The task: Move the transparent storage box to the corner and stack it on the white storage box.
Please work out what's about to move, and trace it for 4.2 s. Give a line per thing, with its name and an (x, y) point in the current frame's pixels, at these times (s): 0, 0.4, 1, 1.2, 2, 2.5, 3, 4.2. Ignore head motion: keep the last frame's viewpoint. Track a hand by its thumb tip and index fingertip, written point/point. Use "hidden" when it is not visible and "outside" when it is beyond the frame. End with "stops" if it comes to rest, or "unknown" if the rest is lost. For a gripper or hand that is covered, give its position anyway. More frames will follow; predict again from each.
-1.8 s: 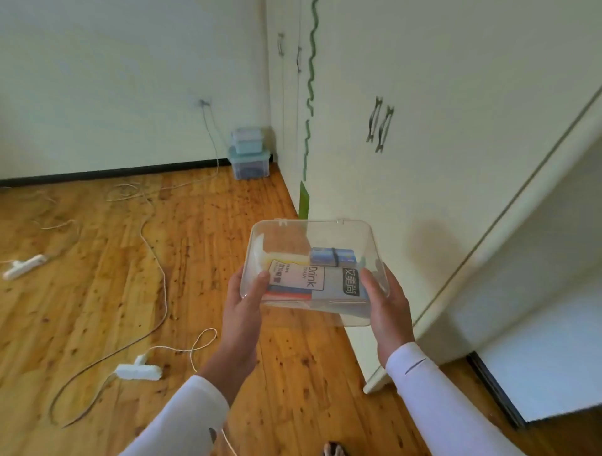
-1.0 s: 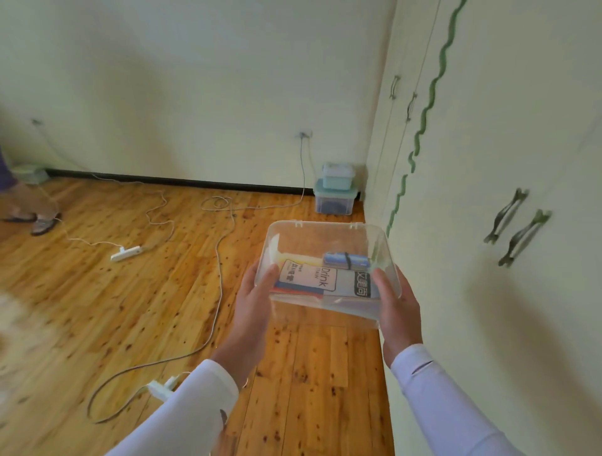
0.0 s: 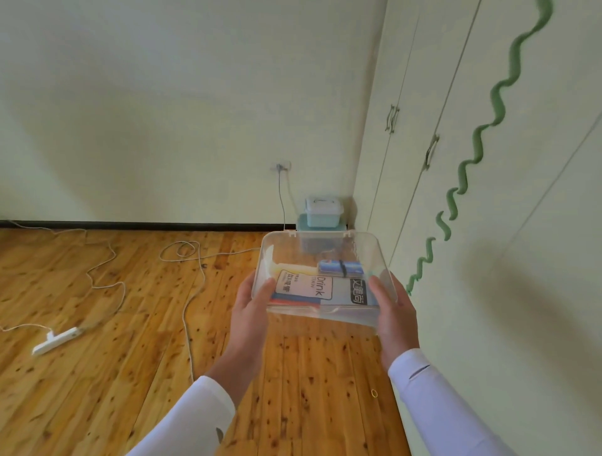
transparent storage box with drinking straws: (322, 276) (330, 216) (332, 176) (328, 164) (321, 146) (331, 143) (329, 147) (322, 182)
left hand: (270, 280)/(262, 267) (295, 219)/(288, 211) (308, 180)/(303, 174) (305, 167)/(301, 164) (303, 149)/(299, 145) (317, 146)/(312, 143) (316, 151)/(312, 147) (312, 186)/(308, 181)
right hand: (371, 277)/(374, 268) (365, 216)/(367, 209) (358, 176)/(359, 171) (351, 164)/(353, 160) (338, 146)/(341, 143) (345, 144)/(348, 141) (341, 148)/(345, 144) (333, 183)/(335, 181)

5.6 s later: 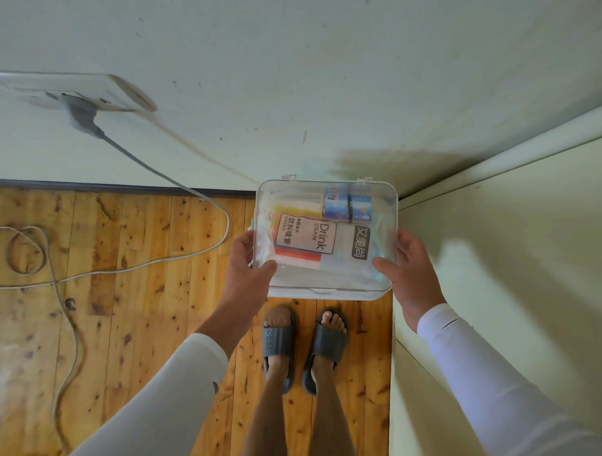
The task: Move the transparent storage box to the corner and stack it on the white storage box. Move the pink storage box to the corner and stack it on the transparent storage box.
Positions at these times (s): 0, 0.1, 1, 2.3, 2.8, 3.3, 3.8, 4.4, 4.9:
left hand: (274, 262)/(260, 230) (275, 263)/(261, 231) (255, 249)/(263, 233) unknown
right hand: (372, 256)/(386, 231) (373, 259)/(387, 234) (399, 251)/(408, 231) unknown

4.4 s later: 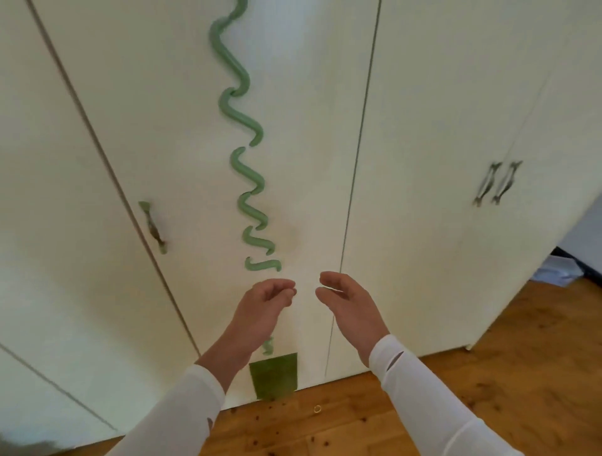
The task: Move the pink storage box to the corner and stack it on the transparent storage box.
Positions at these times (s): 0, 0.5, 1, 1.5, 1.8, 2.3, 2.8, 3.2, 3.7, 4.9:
left hand: (291, 288)/(297, 282) (469, 280)/(474, 276) (548, 273)/(554, 271) (592, 229)/(595, 229) outside outside outside outside outside (586, 163)/(590, 163)
right hand: (319, 287)/(318, 272) (503, 288)/(499, 273) (591, 279)/(588, 267) outside outside outside outside outside outside outside

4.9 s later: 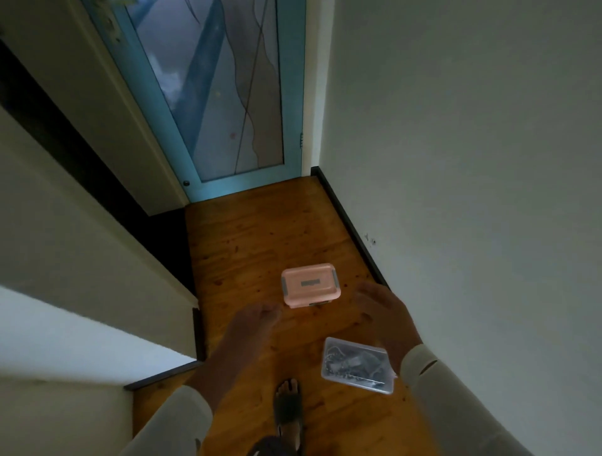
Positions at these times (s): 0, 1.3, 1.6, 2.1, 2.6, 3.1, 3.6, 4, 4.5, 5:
pink storage box with gray handle: (310, 285) (310, 285) (310, 285) (310, 285) (308, 289) (302, 287) (301, 284) (301, 287) (292, 309) (293, 365)
left hand: (279, 307)/(283, 312) (296, 286)/(292, 282) (292, 287)/(284, 283) (293, 288)/(280, 285) (290, 292)/(280, 286) (282, 290)/(271, 284) (278, 288)/(263, 285) (275, 298)/(259, 292) (255, 330)/(239, 320) (232, 423)/(205, 405)
right hand: (354, 292)/(351, 286) (328, 280)/(332, 275) (325, 280)/(332, 276) (325, 281)/(334, 278) (324, 284)/(333, 282) (322, 280)/(330, 276) (325, 276)/(331, 269) (330, 276)/(336, 265) (335, 302)/(336, 290) (364, 361)/(369, 335)

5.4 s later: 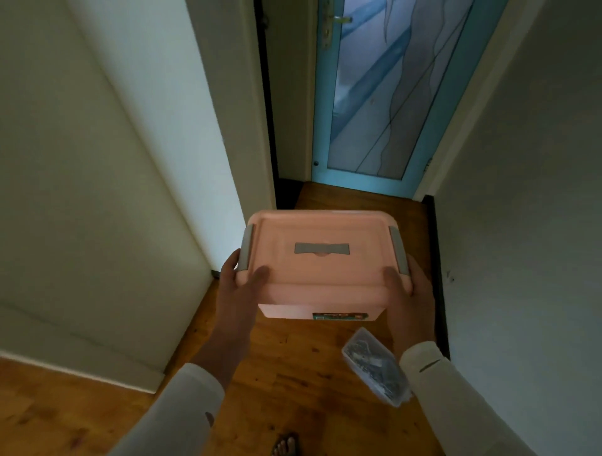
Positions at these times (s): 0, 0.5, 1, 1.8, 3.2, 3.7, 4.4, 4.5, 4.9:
pink storage box with gray handle: (322, 262) (300, 310) (107, 376) outside outside outside outside outside outside
left hand: (263, 264)/(244, 247) (217, 323)/(180, 301) outside unknown
right hand: (388, 267)/(406, 250) (384, 297)/(401, 268) (213, 330)/(234, 287) outside outside outside outside outside outside

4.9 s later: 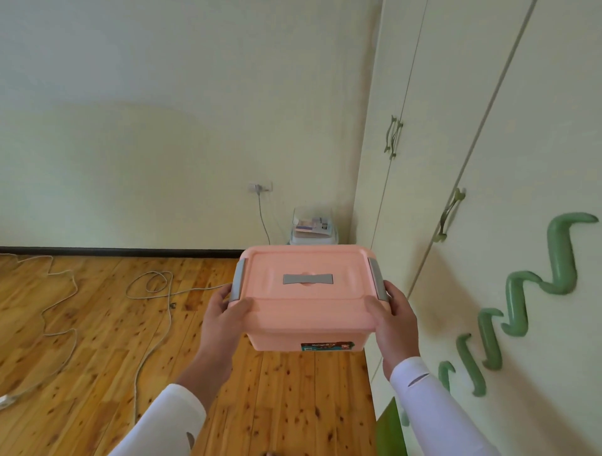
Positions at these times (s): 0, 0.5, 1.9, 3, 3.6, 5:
pink storage box with gray handle: (308, 295) (305, 230) (316, 171) (312, 180) (311, 188) (308, 166)
left hand: (246, 297)/(233, 280) (262, 232)/(252, 224) (292, 179)/(291, 171) (290, 186)/(293, 181) (290, 195)/(291, 191) (296, 164)/(299, 164)
right hand: (369, 297)/(374, 279) (350, 230)/(355, 218) (340, 175)/(345, 169) (332, 186)/(331, 185) (333, 191)/(331, 192) (329, 173)/(331, 169)

